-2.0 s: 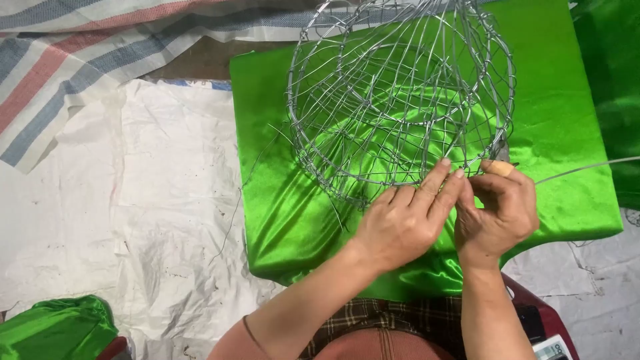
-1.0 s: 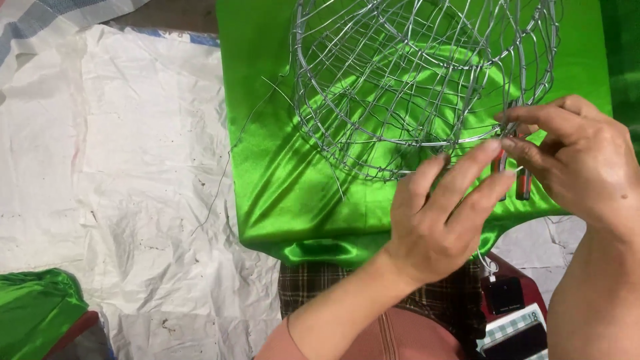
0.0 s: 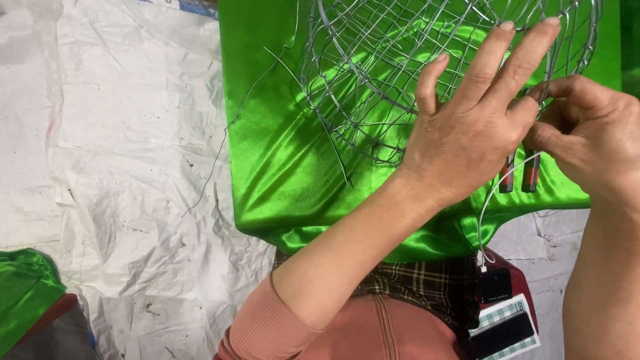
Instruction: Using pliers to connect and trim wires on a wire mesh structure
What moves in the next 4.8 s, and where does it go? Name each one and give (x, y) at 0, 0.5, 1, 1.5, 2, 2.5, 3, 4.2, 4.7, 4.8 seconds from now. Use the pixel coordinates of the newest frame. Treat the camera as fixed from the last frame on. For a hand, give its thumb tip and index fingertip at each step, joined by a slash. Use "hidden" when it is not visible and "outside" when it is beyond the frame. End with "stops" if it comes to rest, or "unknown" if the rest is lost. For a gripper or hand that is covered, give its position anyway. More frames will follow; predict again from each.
silver wire mesh basket: (448, 42) (453, 32) (453, 23) (451, 30) (455, 31) (455, 17) (463, 9) (459, 10) stops
left hand: (522, 90)/(518, 101) (511, 117)/(499, 127) (502, 137)/(507, 138) (502, 136)/(505, 139) (523, 136)/(504, 143) (525, 143)/(507, 143) (510, 143)/(504, 141) (521, 117)/(512, 101) (513, 114)/(513, 99) (503, 110)/(512, 96)
right hand: (526, 132)/(534, 96) (516, 136)/(545, 123) (506, 154)/(513, 146) (493, 158)/(504, 157) (492, 160)/(519, 164) (497, 145)/(533, 142) (502, 137)/(526, 134) (494, 122)/(497, 139) (495, 127)/(500, 137) (501, 136)/(505, 134)

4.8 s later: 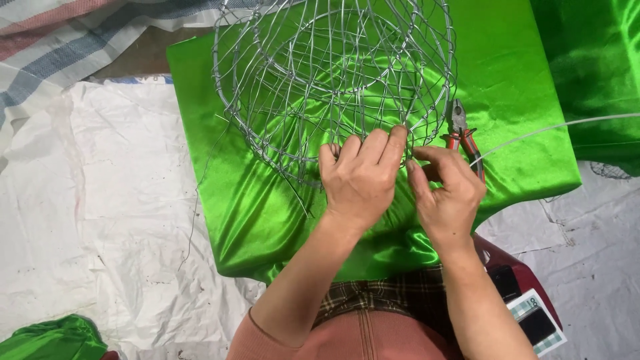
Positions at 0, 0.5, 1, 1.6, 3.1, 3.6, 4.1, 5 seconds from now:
silver wire mesh basket: (335, 65) (334, 61) (340, 60) (338, 62) (340, 64) (343, 65) (344, 64) (355, 60)
red and black pliers: (460, 136) (460, 136) (459, 135) (522, 138) (424, 186) (414, 192) (408, 193) (414, 214)
left hand: (391, 138)/(399, 124) (386, 135)/(398, 125) (386, 137)/(400, 125) (387, 132)/(396, 121) (387, 140)/(402, 117) (382, 140)/(403, 120) (387, 142)/(390, 120) (379, 154)/(376, 146)
right hand: (410, 155)/(414, 153) (453, 170)/(467, 153) (449, 161)/(465, 149) (551, 176)/(502, 134) (435, 227)/(433, 212) (425, 233)/(425, 221) (412, 233)/(414, 223) (417, 273)/(401, 234)

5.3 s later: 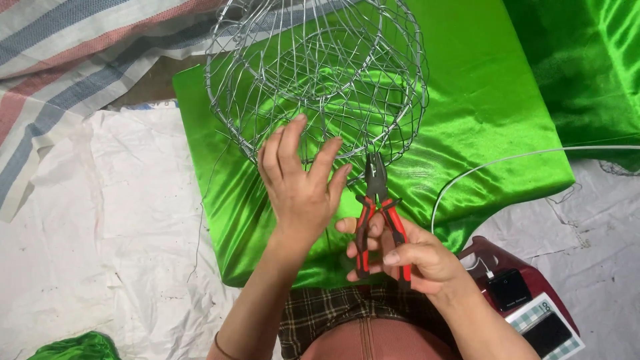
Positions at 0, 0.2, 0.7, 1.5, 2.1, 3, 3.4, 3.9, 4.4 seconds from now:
red and black pliers: (378, 203) (367, 198) (359, 188) (343, 199) (397, 210) (436, 180) (470, 119) (423, 142) (423, 142)
left hand: (349, 159)/(337, 139) (347, 151)/(337, 146) (349, 149)/(346, 148) (342, 143)/(344, 151) (346, 150)/(343, 144) (320, 168)/(293, 156) (325, 201)/(320, 187) (335, 199)/(308, 166) (347, 165)/(342, 153)
right hand: (391, 262)/(376, 235) (393, 256)/(379, 231) (386, 240)/(392, 230) (350, 237)/(357, 229) (389, 262)/(377, 235) (399, 239)/(401, 208) (428, 151)/(447, 127) (405, 160)/(401, 151) (371, 157)/(367, 144)

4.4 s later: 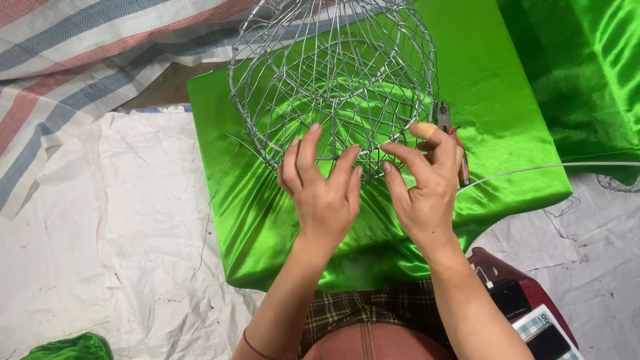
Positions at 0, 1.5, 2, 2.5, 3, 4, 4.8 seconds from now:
left hand: (362, 163)/(358, 152) (367, 138)/(345, 95) (358, 141)/(349, 87) (363, 132)/(341, 89) (385, 104)/(336, 50) (374, 104)/(341, 66) (357, 110)/(319, 58)
right hand: (385, 157)/(382, 144) (365, 119)/(383, 108) (370, 117)/(364, 96) (406, 139)/(406, 125) (374, 148)/(376, 134) (394, 164)/(393, 145) (370, 164)/(376, 142)

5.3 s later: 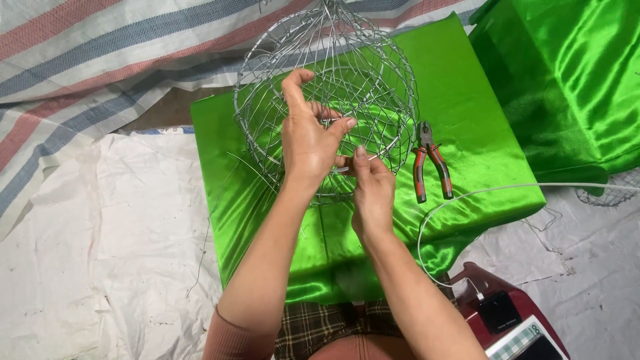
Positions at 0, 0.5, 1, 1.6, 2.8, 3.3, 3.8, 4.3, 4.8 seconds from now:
left hand: (350, 121)/(308, 73) (343, 115)/(313, 61) (344, 113)/(301, 56) (378, 113)/(353, 95) (368, 121)/(364, 90) (367, 134)/(365, 81) (371, 125)/(365, 84) (370, 121)/(365, 80) (295, 176)/(296, 163)
right hand: (360, 148)/(345, 159) (357, 141)/(343, 157) (375, 185)/(371, 171) (403, 140)/(420, 135) (391, 144)/(417, 131) (380, 142)/(414, 113) (372, 139)/(387, 117) (372, 137)/(383, 119) (382, 179)/(399, 139)

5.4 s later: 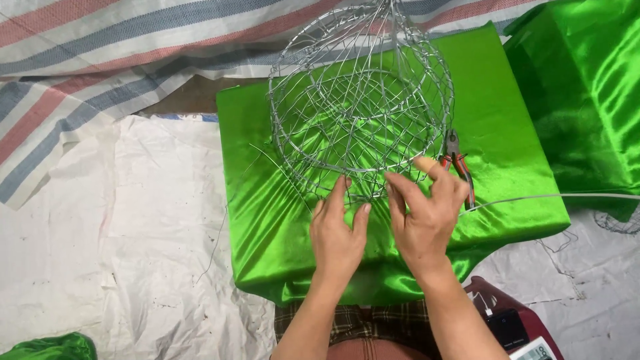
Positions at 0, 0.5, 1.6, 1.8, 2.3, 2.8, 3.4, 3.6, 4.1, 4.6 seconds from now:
left hand: (367, 205)/(343, 176) (369, 212)/(361, 183) (371, 183)/(365, 173) (375, 187)/(364, 173) (369, 185)/(362, 172) (362, 188)/(361, 172) (363, 183)/(361, 172) (387, 179)/(362, 172) (374, 183)/(366, 172) (381, 175)/(362, 173)
right hand: (391, 179)/(388, 176) (376, 186)/(374, 183) (378, 172)/(378, 163) (382, 179)/(392, 164) (376, 166)/(407, 151) (375, 160)/(401, 145) (386, 155)/(405, 144) (400, 184)/(404, 181) (381, 169)/(376, 174) (385, 160)/(382, 187)

